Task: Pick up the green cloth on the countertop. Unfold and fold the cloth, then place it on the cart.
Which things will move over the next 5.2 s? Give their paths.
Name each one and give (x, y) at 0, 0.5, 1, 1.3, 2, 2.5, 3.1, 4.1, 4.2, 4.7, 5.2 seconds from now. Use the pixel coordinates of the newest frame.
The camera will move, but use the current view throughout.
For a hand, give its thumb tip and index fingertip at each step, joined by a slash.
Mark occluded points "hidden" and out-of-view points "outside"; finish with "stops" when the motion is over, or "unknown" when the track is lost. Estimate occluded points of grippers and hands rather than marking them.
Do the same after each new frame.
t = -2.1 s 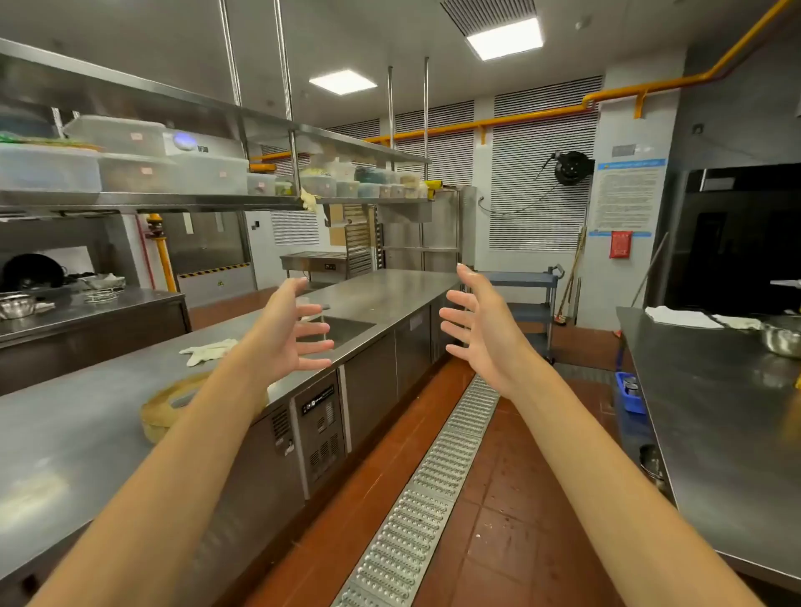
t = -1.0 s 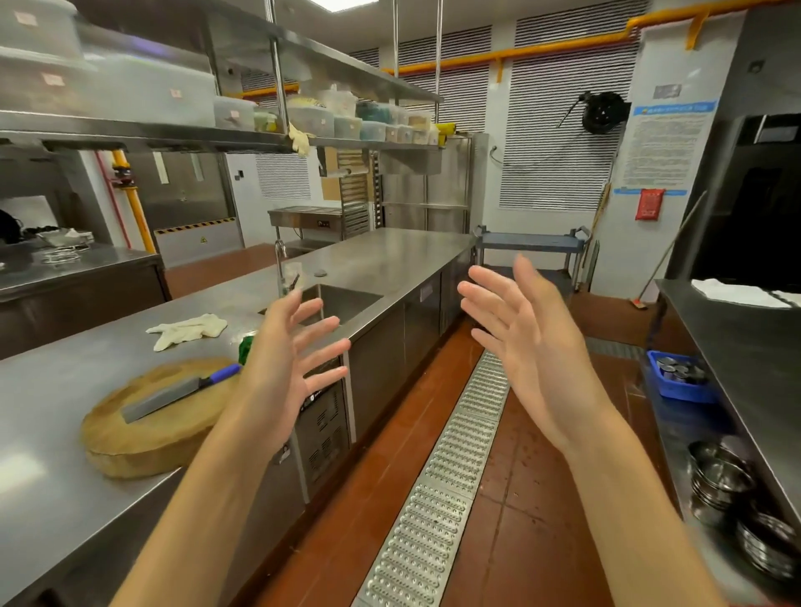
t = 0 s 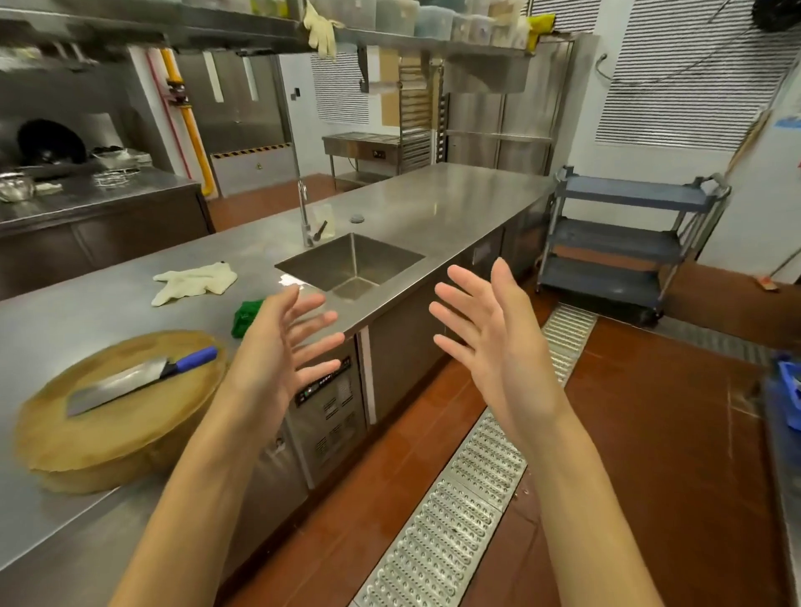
green cloth: (247, 318) (247, 318) (247, 318) (247, 318) (247, 318) (247, 318) (260, 314) (350, 238) (367, 233) (464, 220) (505, 225)
left hand: (294, 288)/(326, 298) (271, 222)/(294, 233) (278, 216)/(293, 225) (283, 204)/(295, 214) (242, 231)/(251, 240) (219, 277)/(231, 281) (237, 296)/(241, 299) (341, 212)/(341, 216) (359, 207)/(357, 213) (461, 205)/(453, 207) (506, 206)/(502, 203)
right hand: (491, 272)/(446, 263) (381, 206)/(365, 215) (361, 194)/(348, 206) (358, 176)/(345, 192) (294, 200)/(283, 215) (260, 248)/(256, 265) (265, 296)/(268, 299) (355, 196)/(349, 203) (374, 194)/(368, 200) (477, 188)/(474, 188) (532, 192)/(530, 182)

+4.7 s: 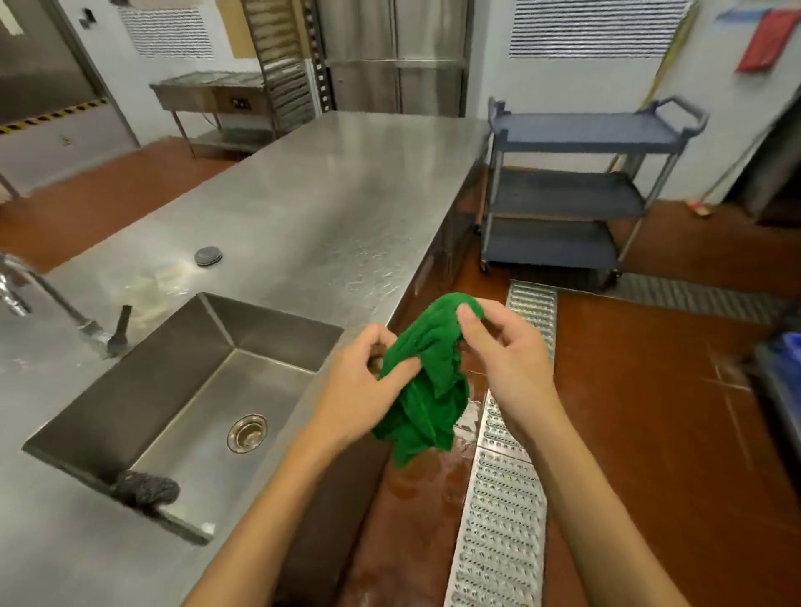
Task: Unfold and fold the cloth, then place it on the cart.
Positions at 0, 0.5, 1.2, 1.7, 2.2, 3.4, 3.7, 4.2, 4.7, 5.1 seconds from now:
green cloth: (429, 378) (524, 358) (548, 282) (584, 222) (621, 218) (586, 155) (586, 154) (584, 134) (565, 122) (555, 90)
left hand: (418, 357)/(397, 362) (523, 307)/(510, 302) (550, 190)/(558, 197) (583, 190)/(601, 159) (638, 170)/(617, 196) (575, 121)/(576, 110) (560, 126)/(565, 107) (563, 107)/(565, 96) (534, 88)/(540, 85) (526, 58)/(532, 56)
right hand: (461, 311)/(448, 305) (598, 281)/(602, 265) (573, 228)/(578, 242) (600, 199)/(602, 202) (658, 160)/(654, 164) (654, 138)/(666, 115) (643, 125)/(637, 123) (621, 109)/(618, 108) (602, 95)/(596, 94) (593, 59)/(587, 57)

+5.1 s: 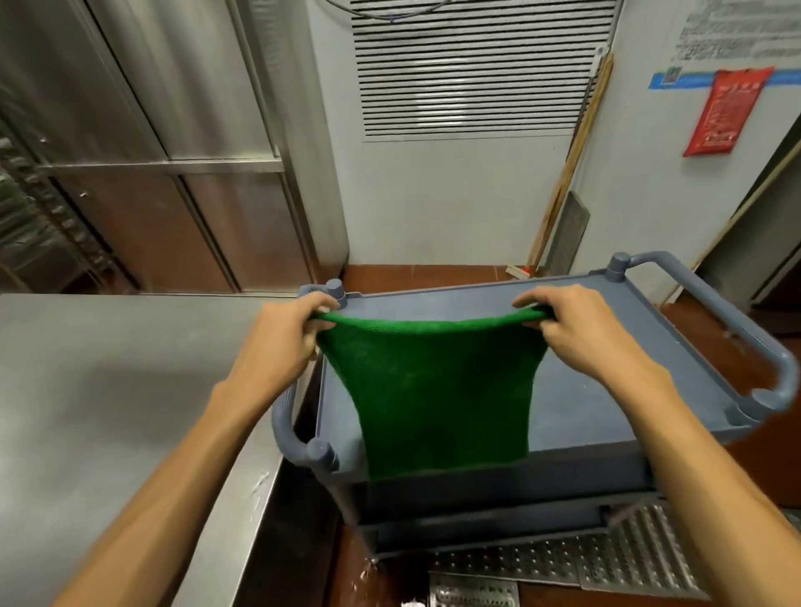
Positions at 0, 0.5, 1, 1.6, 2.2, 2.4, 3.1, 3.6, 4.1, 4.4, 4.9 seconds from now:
green cloth: (438, 390) (404, 290) (398, 243) (401, 330) (402, 346) (403, 359) (407, 407) (409, 441) (413, 481) (412, 485) (410, 428)
left hand: (317, 322)/(336, 314) (309, 239)/(326, 233) (327, 241)/(337, 234) (345, 388)/(353, 381) (335, 412)/(346, 409) (331, 428)/(346, 423) (332, 470)/(338, 469) (328, 504)/(333, 498) (327, 526)/(326, 542) (323, 508)/(323, 526) (345, 392)/(344, 393)
right hand: (537, 318)/(514, 305) (490, 231)/(469, 226) (465, 230)/(448, 221) (455, 368)/(438, 362) (456, 399)/(443, 391) (462, 415)/(447, 405) (485, 457)/(469, 444) (499, 485)/(484, 478) (508, 496)/(496, 488) (507, 487)/(493, 481) (462, 380)/(460, 376)

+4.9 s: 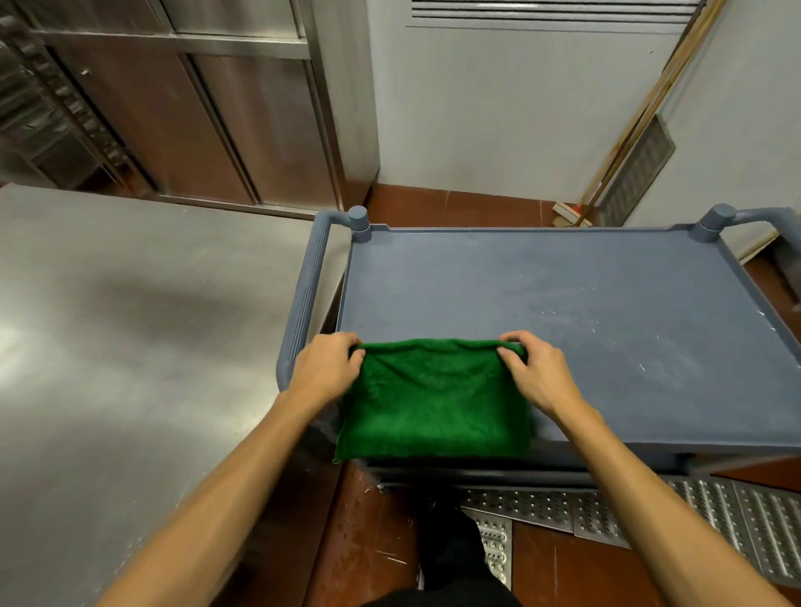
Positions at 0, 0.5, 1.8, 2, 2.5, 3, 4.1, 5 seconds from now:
green cloth: (434, 398) (431, 398) (457, 356) (485, 325) (540, 215) (542, 239) (548, 300) (556, 375)
left hand: (362, 348)/(361, 348) (387, 448)/(386, 428) (382, 306)/(388, 302) (413, 269)/(420, 266) (472, 187)/(479, 185) (492, 251)/(496, 251) (489, 335)/(490, 332) (488, 416)/(485, 406)
right hand: (503, 350)/(500, 345) (473, 444)/(483, 433) (534, 336)/(522, 329) (538, 325)/(543, 287) (604, 197)/(599, 189) (601, 267)/(588, 244) (611, 348)/(596, 328) (628, 426)/(610, 404)

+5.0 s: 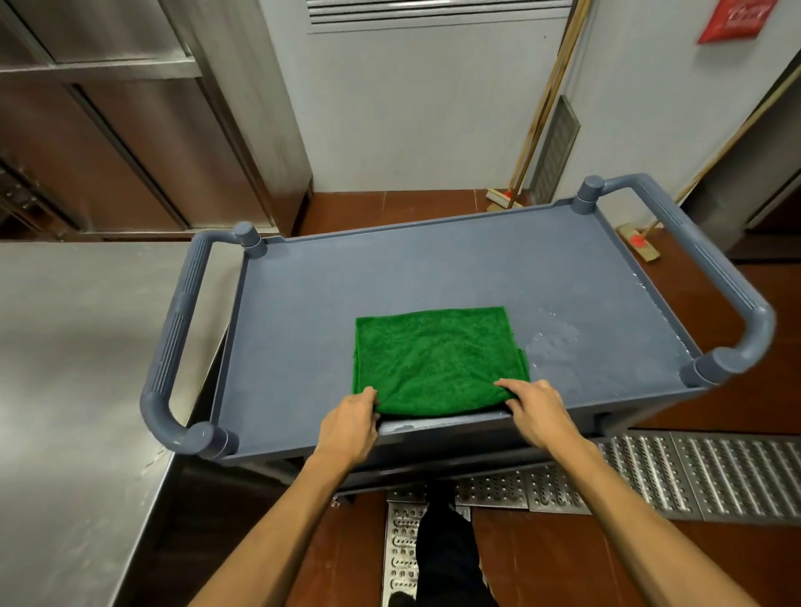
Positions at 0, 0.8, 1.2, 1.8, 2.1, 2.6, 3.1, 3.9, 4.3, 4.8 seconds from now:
green cloth: (438, 362) (437, 380) (438, 380) (437, 388) (439, 399) (445, 380) (487, 285) (543, 202) (536, 243) (544, 277)
left hand: (373, 413)/(372, 404) (409, 454)/(420, 394) (418, 427)/(424, 409) (425, 419)/(409, 425) (397, 458)/(405, 424) (385, 387)/(389, 373) (423, 257)/(425, 257) (486, 220)/(496, 210) (488, 282)/(497, 265) (491, 314)/(499, 298)
right hand: (509, 401)/(494, 382) (498, 432)/(472, 375) (491, 426)/(462, 391) (477, 418)/(465, 400) (514, 445)/(487, 406) (518, 383)/(512, 376) (549, 253)/(544, 255) (600, 206)/(594, 201) (596, 277)/(585, 265) (608, 312)/(598, 301)

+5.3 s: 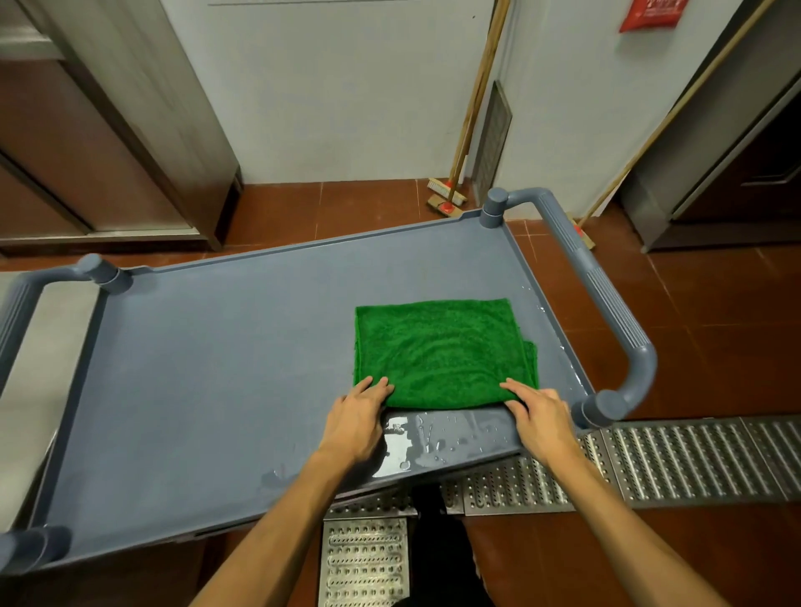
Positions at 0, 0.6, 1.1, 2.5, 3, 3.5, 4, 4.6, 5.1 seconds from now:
green cloth: (443, 355) (427, 406) (404, 424) (234, 489) (218, 499) (253, 427) (281, 397) (288, 395) (286, 422)
left hand: (375, 404)/(390, 380) (351, 464)/(368, 439) (311, 502)/(336, 466) outside/(135, 556) (90, 570)/(111, 545) (131, 418)/(158, 400) (197, 476)/(228, 439) (218, 448)/(232, 426) (217, 486)/(230, 466)
right hand: (509, 403)/(503, 383) (502, 446)/(494, 429) (470, 458)/(463, 441) (294, 523)/(289, 480) (309, 473)/(307, 459) (337, 358)/(329, 351) (331, 406)/(323, 391) (338, 413)/(321, 393) (343, 435)/(326, 420)

